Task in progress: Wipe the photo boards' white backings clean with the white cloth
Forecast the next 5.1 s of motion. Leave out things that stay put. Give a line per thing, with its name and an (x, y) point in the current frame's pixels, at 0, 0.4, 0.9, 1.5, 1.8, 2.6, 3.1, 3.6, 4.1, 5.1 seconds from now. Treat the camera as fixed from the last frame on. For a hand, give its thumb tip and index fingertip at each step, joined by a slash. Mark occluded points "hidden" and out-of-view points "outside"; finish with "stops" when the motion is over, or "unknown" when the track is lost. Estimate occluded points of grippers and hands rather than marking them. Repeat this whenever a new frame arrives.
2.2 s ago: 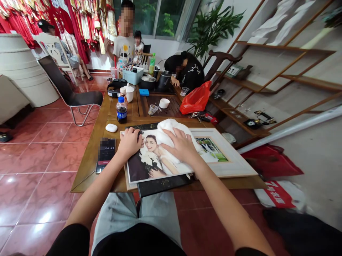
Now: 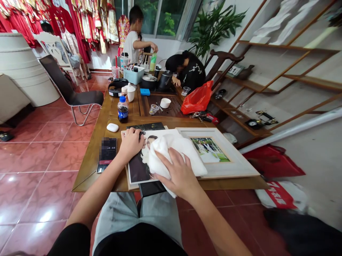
white cloth: (175, 158) (166, 142) (168, 149) (163, 165) (157, 166) (173, 159) (175, 161) (181, 158) (178, 153) (177, 141)
right hand: (156, 171)/(154, 151) (148, 150)/(148, 133) (150, 160)/(149, 142) (146, 191)/(142, 165) (139, 200)/(135, 170) (153, 177)/(152, 157) (157, 179)/(154, 159) (161, 169)/(161, 152) (161, 163)/(160, 146) (160, 146)/(161, 132)

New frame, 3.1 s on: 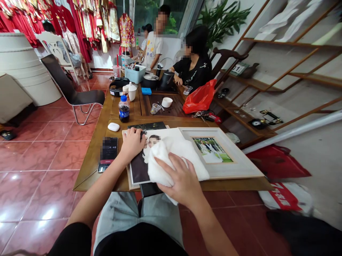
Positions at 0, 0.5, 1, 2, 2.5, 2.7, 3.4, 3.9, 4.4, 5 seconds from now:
white cloth: (176, 161) (183, 158) (179, 152) (178, 141) (166, 137) (171, 137) (188, 154) (179, 159) (168, 143) (175, 154)
right hand: (158, 179)/(155, 159) (162, 169)/(162, 152) (163, 163)/(162, 145) (161, 146)/(162, 132) (150, 144)/(149, 130) (155, 141)/(156, 128) (172, 164)/(173, 147) (160, 175)/(160, 155) (151, 150)/(152, 135) (157, 169)/(156, 151)

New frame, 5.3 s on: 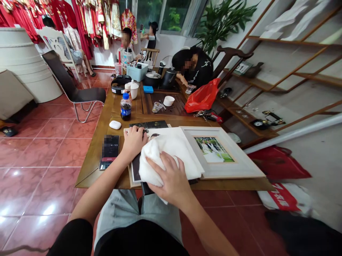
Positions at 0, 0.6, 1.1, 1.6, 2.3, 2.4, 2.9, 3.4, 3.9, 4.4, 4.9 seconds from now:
white cloth: (168, 161) (190, 159) (187, 159) (177, 155) (169, 142) (169, 142) (182, 139) (173, 148) (186, 148) (163, 161) (197, 162)
right hand: (148, 181)/(145, 158) (172, 170)/(172, 153) (167, 168)/(168, 151) (158, 168)/(157, 149) (150, 150)/(151, 133) (150, 149)/(151, 133) (166, 139)/(169, 126) (155, 158)/(155, 140) (170, 155)/(172, 139) (143, 181)/(141, 157) (178, 168)/(181, 150)

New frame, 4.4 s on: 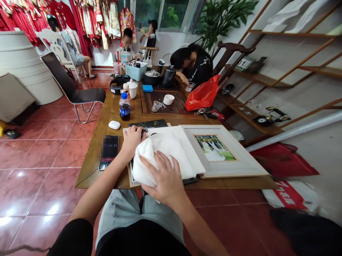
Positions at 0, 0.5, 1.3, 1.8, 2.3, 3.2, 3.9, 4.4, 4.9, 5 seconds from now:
white cloth: (162, 161) (196, 161) (201, 158) (229, 147) (232, 152) (232, 152) (232, 152) (232, 152) (224, 151) (224, 150)
wedding portrait photo board with yellow stand: (163, 151) (161, 153) (161, 152) (162, 152) (162, 152) (174, 131) (163, 155) stops
left hand: (145, 133)/(143, 131) (144, 133)/(143, 128) (143, 133)/(135, 126) (139, 130)/(136, 126) (131, 149)/(130, 148) (132, 140)/(132, 134) (126, 161)/(132, 162) (127, 162)/(132, 163) (138, 144)/(144, 139) (147, 138)/(150, 132)
right hand: (142, 180)/(140, 157) (178, 167)/(181, 149) (188, 164)/(189, 148) (212, 148)/(217, 136) (201, 149)/(199, 145) (210, 138)/(209, 134) (195, 152)/(186, 149) (192, 153)/(181, 149) (206, 154)/(211, 137) (205, 153)/(208, 138)

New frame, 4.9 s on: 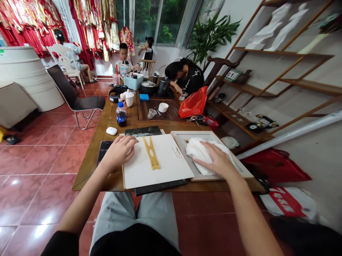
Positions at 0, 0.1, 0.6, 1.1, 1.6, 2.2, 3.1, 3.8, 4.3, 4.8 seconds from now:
white cloth: (209, 155) (210, 154) (198, 156) (171, 157) (164, 142) (171, 158) (172, 161) (169, 150) (170, 151) (160, 142)
left hand: (133, 148)/(138, 144) (141, 143)/(143, 138) (140, 142)/(142, 137) (143, 144)/(142, 141) (143, 143)/(141, 141) stops
right hand: (196, 158)/(200, 143) (195, 158)/(198, 144) (192, 167)/(194, 152) (165, 170)/(164, 152) (156, 150)/(156, 137) (165, 173)/(162, 155) (166, 177)/(163, 156) (160, 160)/(160, 143) (160, 160)/(160, 145) (152, 147)/(148, 138)

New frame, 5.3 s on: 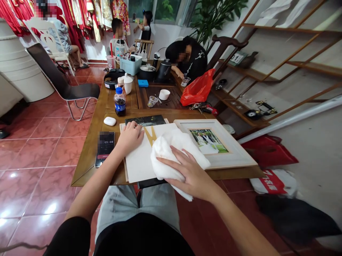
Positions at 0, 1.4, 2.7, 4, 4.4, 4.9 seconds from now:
white cloth: (176, 158) (176, 136) (176, 137) (180, 149) (175, 140) (168, 136)
right hand: (164, 176)/(157, 158) (164, 144)/(163, 130) (166, 144)/(165, 131) (169, 163)/(166, 145) (163, 149)/(162, 134) (157, 147)/(152, 134)

